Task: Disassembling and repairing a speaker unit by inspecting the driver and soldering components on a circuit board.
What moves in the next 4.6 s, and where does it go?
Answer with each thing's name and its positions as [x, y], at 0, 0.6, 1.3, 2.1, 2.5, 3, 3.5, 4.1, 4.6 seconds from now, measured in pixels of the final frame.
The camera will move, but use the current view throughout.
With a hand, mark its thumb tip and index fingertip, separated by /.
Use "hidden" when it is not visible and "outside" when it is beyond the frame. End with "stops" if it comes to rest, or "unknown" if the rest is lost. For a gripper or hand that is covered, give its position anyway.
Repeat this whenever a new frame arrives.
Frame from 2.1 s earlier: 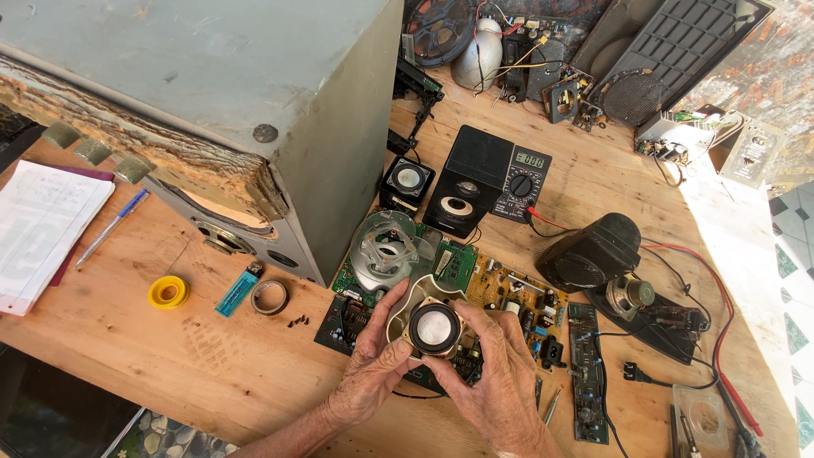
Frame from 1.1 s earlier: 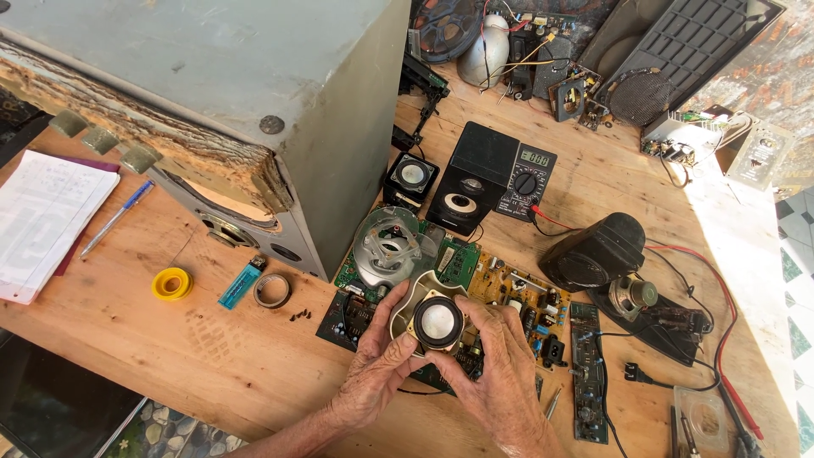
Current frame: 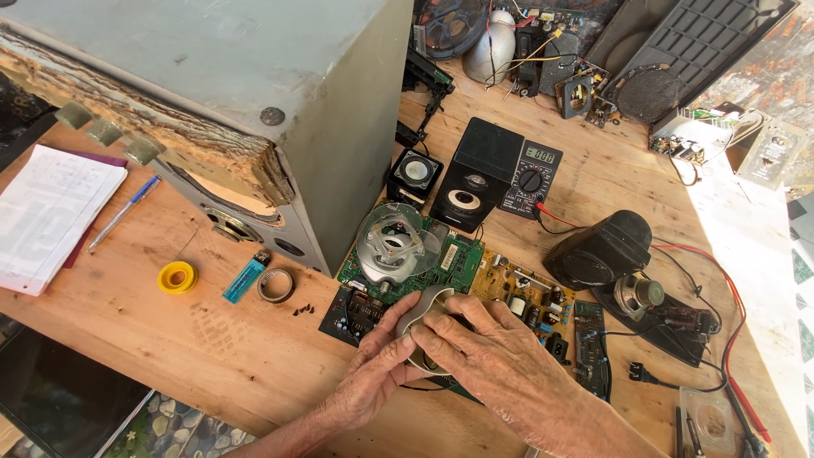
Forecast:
small round speaker driver with silver cone: [452, 327] [466, 325] [482, 332] [455, 354] [449, 352] [435, 348] [431, 348] [424, 361] [439, 363]
left hand: [411, 337]/[419, 294] [408, 325]/[427, 294] [420, 352]/[434, 294] [409, 338]/[417, 293] [409, 341]/[417, 301] [411, 347]/[414, 296] [405, 339]/[415, 296] [400, 343]/[423, 300] [407, 346]/[423, 301]
right hand: [455, 355]/[420, 327] [479, 344]/[447, 291] [467, 352]/[474, 295] [443, 376]/[447, 310] [437, 382]/[437, 311] [431, 380]/[423, 306] [439, 399]/[441, 309] [415, 392]/[440, 323] [416, 381]/[444, 323]

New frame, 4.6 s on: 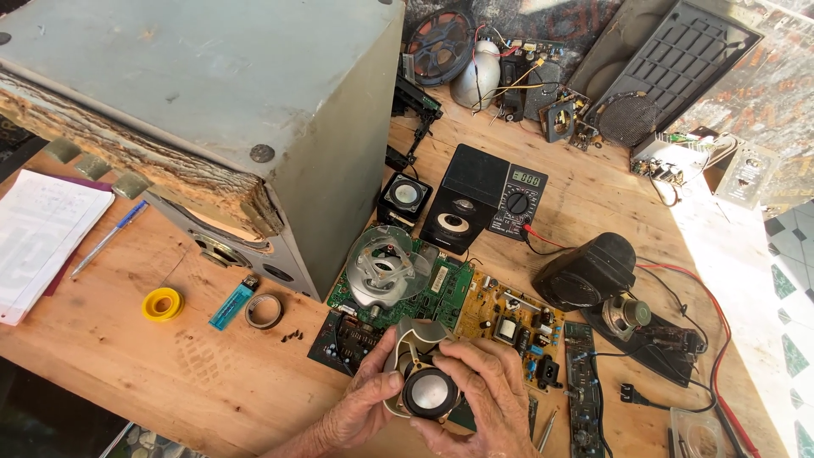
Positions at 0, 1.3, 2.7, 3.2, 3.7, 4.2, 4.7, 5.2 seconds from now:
right hand: [407, 412]/[435, 350] [419, 394]/[446, 345] [428, 429]/[452, 348] [422, 410]/[439, 351] stops

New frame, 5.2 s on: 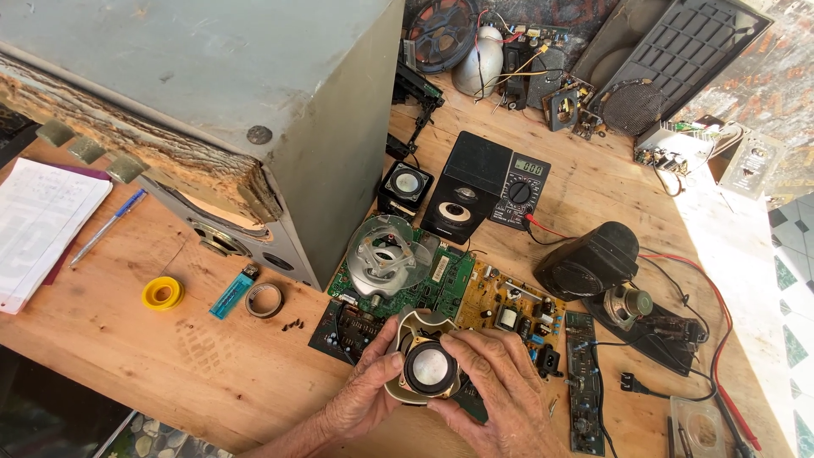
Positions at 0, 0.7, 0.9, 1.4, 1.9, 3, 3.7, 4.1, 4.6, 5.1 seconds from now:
small round speaker driver with silver cone: [430, 366] [430, 368] [428, 367] [429, 369] [432, 370] [428, 366] [428, 369] [431, 367] [437, 353] [456, 290]
grey plastic speaker housing: [421, 355] [420, 356] [421, 354] [421, 355] [423, 355] [418, 354] [418, 354] [420, 354] [422, 345] [442, 288]
left hand: [402, 358]/[408, 314] [401, 361]/[422, 312] [399, 359]/[411, 310] [400, 360]/[415, 312] [404, 361]/[420, 310] [394, 364]/[398, 315] [399, 366]/[405, 312] [399, 365]/[400, 315] [403, 352]/[415, 311] [433, 290]/[445, 270]
right hand: [424, 397]/[444, 337] [425, 391]/[447, 339] [424, 388]/[444, 337] [423, 385]/[456, 339] [424, 387]/[450, 340] [424, 380]/[448, 338] [425, 384]/[449, 339] [427, 385]/[450, 339] [431, 382]/[458, 328] [456, 325]/[476, 271]

